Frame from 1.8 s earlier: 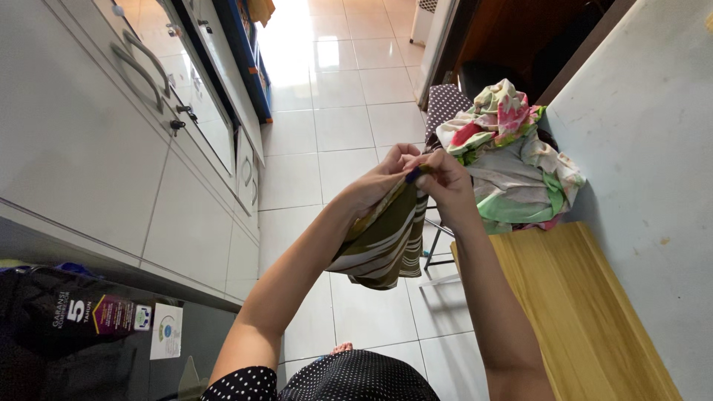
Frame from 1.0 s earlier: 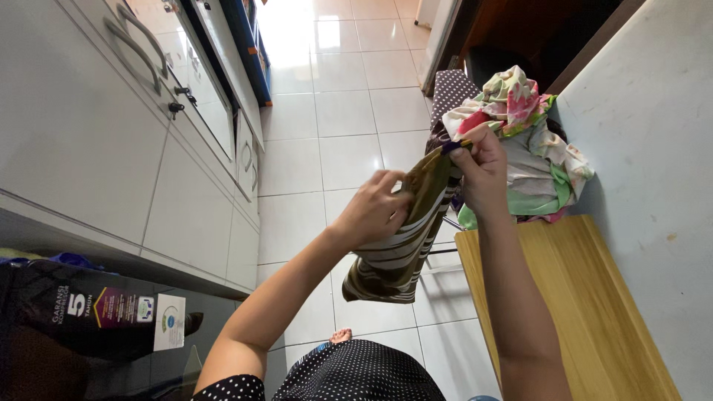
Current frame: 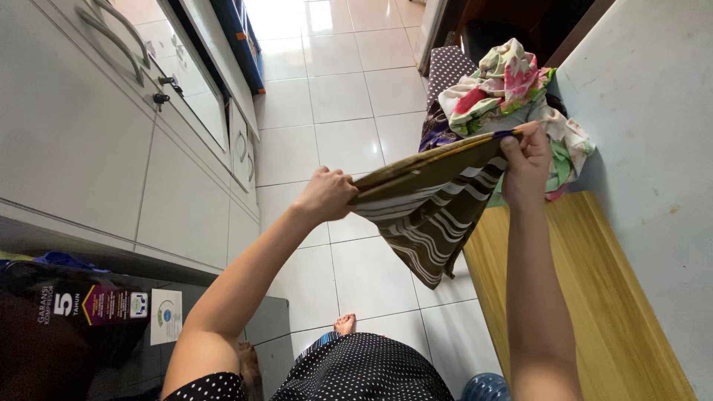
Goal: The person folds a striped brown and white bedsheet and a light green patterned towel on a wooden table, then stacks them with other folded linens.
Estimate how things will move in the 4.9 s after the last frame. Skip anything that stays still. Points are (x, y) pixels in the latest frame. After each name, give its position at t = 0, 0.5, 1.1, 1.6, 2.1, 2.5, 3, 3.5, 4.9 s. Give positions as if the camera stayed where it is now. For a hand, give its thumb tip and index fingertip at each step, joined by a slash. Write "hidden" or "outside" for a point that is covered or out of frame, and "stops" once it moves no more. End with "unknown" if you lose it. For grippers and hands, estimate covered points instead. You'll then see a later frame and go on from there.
olive-brown and white striped sheet: (432, 206) (437, 210) (426, 206) (430, 198) (489, 204) (581, 232) (596, 258) (545, 261) (519, 298)
left hand: (357, 205)/(347, 201) (382, 223)/(368, 220) (361, 174)/(338, 166) (366, 144)/(372, 138) (472, 105)/(477, 95) (618, 111)/(633, 100) (689, 172)/(712, 162) (669, 251)/(687, 250) (460, 234)/(459, 231)
right hand: (509, 138)/(517, 138) (535, 133)/(543, 140) (534, 149)/(541, 151) (552, 160)/(556, 164) (671, 220)/(667, 226) outside outside (620, 355)/(645, 357) outside/(646, 395)

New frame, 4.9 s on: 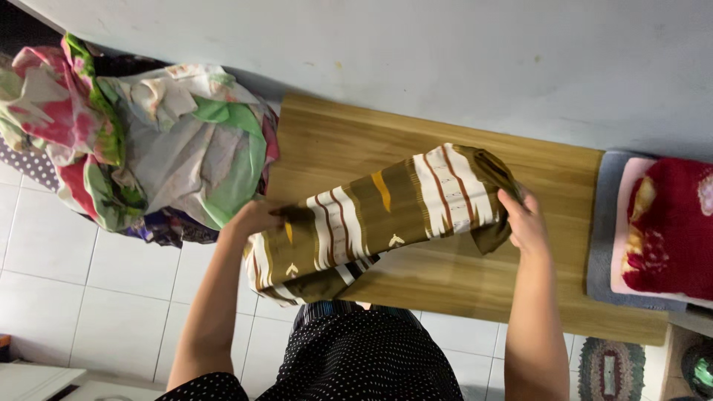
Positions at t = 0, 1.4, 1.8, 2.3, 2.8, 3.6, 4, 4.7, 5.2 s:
olive-brown and white striped sheet: (373, 217) (420, 176) (410, 174) (406, 205) (397, 220) (378, 219) (373, 251) (367, 225) (366, 232)
left hand: (287, 220)/(285, 211) (397, 200)/(396, 173) (390, 227)/(400, 209) (402, 284)/(391, 272) (389, 274)/(386, 274) (367, 277)/(368, 275) (340, 293)/(340, 285) (369, 260)/(386, 258) (371, 276)/(382, 271)
right hand: (501, 192)/(496, 185) (457, 215)/(457, 203) (448, 220)/(443, 207) (439, 267)/(440, 254) (407, 183)/(403, 166) (396, 156)/(397, 141) (457, 136)/(440, 127) (491, 230)/(484, 219) (443, 204)/(445, 198)

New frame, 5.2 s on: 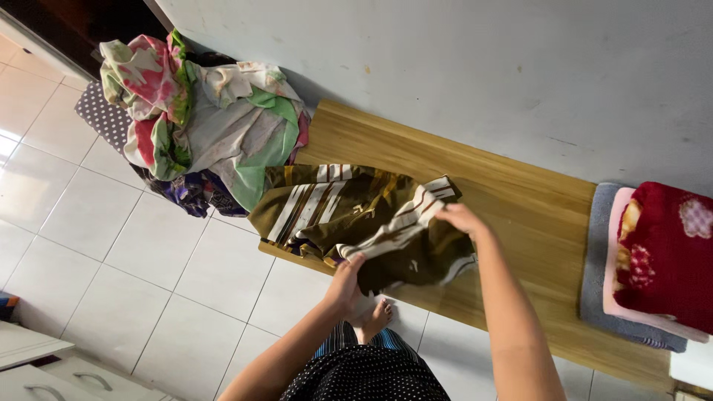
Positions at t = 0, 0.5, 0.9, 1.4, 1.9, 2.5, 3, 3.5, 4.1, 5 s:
olive-brown and white striped sheet: (362, 223) (416, 196) (498, 149) (582, 117) (573, 116) (582, 110) (552, 192) (495, 177) (423, 206) (405, 227)
left hand: (359, 255)/(370, 256) (336, 161)/(350, 171) outside outside outside outside outside outside (341, 249)/(346, 239) (353, 220)/(352, 217)
right hand: (434, 212)/(438, 211) (572, 119)/(549, 123) outside outside outside outside outside outside (475, 289)/(475, 285) (461, 263)/(464, 257)

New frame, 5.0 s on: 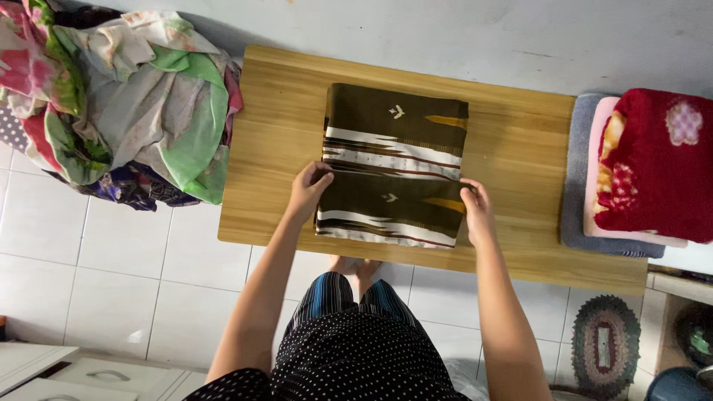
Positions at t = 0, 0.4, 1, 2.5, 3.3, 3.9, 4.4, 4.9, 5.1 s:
olive-brown and white striped sheet: (392, 167) (395, 159) (391, 154) (393, 139) (385, 137) (384, 142) (374, 136) (376, 148) (383, 162)
left hand: (332, 174)/(330, 170) (335, 182)/(330, 156) (340, 178)/(340, 153) (330, 103)/(328, 94) (368, 134)/(364, 101) (363, 190)/(374, 162) (325, 121)/(320, 90) (358, 167)/(343, 152) (363, 169)/(363, 159)
right hand: (459, 192)/(462, 184) (451, 197)/(467, 173) (439, 196)/(446, 175) (458, 118)/(461, 111) (406, 132)/(415, 103) (401, 125)/(396, 102) (409, 146)/(427, 130) (404, 159)/(409, 159) (407, 168)/(407, 166)

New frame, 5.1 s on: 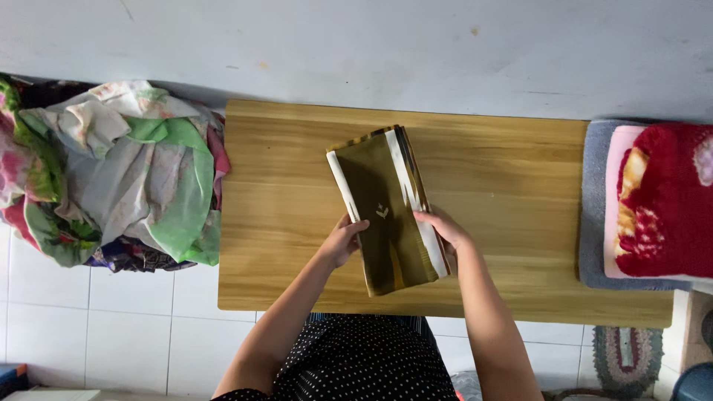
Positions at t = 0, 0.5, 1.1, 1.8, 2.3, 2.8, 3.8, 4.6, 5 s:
olive-brown and white striped sheet: (385, 209) (409, 232) (586, 236) outside (700, 204) outside stops
left hand: (366, 224)/(365, 209) (389, 238)/(395, 228) (594, 266)/(604, 231) outside outside outside/(695, 186) outside (525, 258)/(509, 224) (371, 327)/(336, 307)
right hand: (412, 214)/(411, 208) (450, 243)/(438, 244) (643, 278)/(629, 265) outside outside outside outside (558, 252)/(582, 214) (397, 317)/(395, 279)

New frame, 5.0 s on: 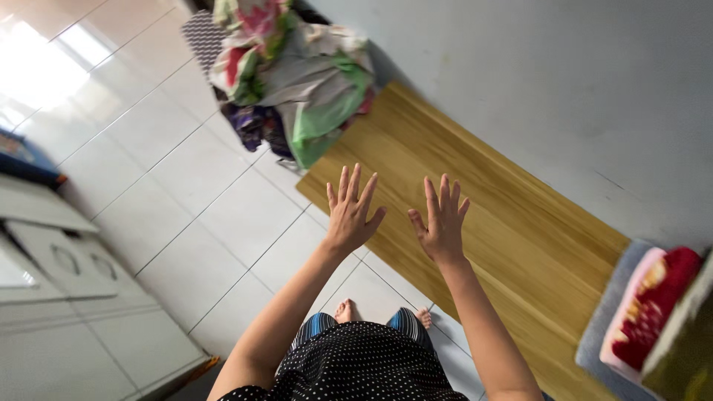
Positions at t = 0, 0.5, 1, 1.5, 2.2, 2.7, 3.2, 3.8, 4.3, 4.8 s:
light green and white patterned towel: (317, 89) (317, 89) (317, 89) (317, 89) (300, 120) (267, 98) (253, 73) (315, 61) (377, 81) (424, 105)
pink and green floral cloth: (247, 42) (247, 42) (247, 42) (247, 42) (247, 42) (198, 36) (175, 19) outside (222, 10) (249, 20)
left hand: (384, 211)/(374, 174) (288, 173)/(269, 141) (265, 145)/(246, 119) (236, 119)/(221, 95) (234, 110)/(228, 76) (213, 80)/(208, 48) (194, 53)/(198, 33) (198, 33)/(194, 8) (240, 48)/(237, 19) (278, 87)/(283, 59)
right hand: (409, 211)/(428, 179) (319, 159)/(331, 127) (307, 114)/(314, 85) (297, 88)/(303, 60) (306, 91)/(319, 73) (284, 77)/(289, 75) (297, 52)/(293, 51) (394, 47)/(398, 17) (489, 93)/(493, 51) (579, 136)/(607, 83)

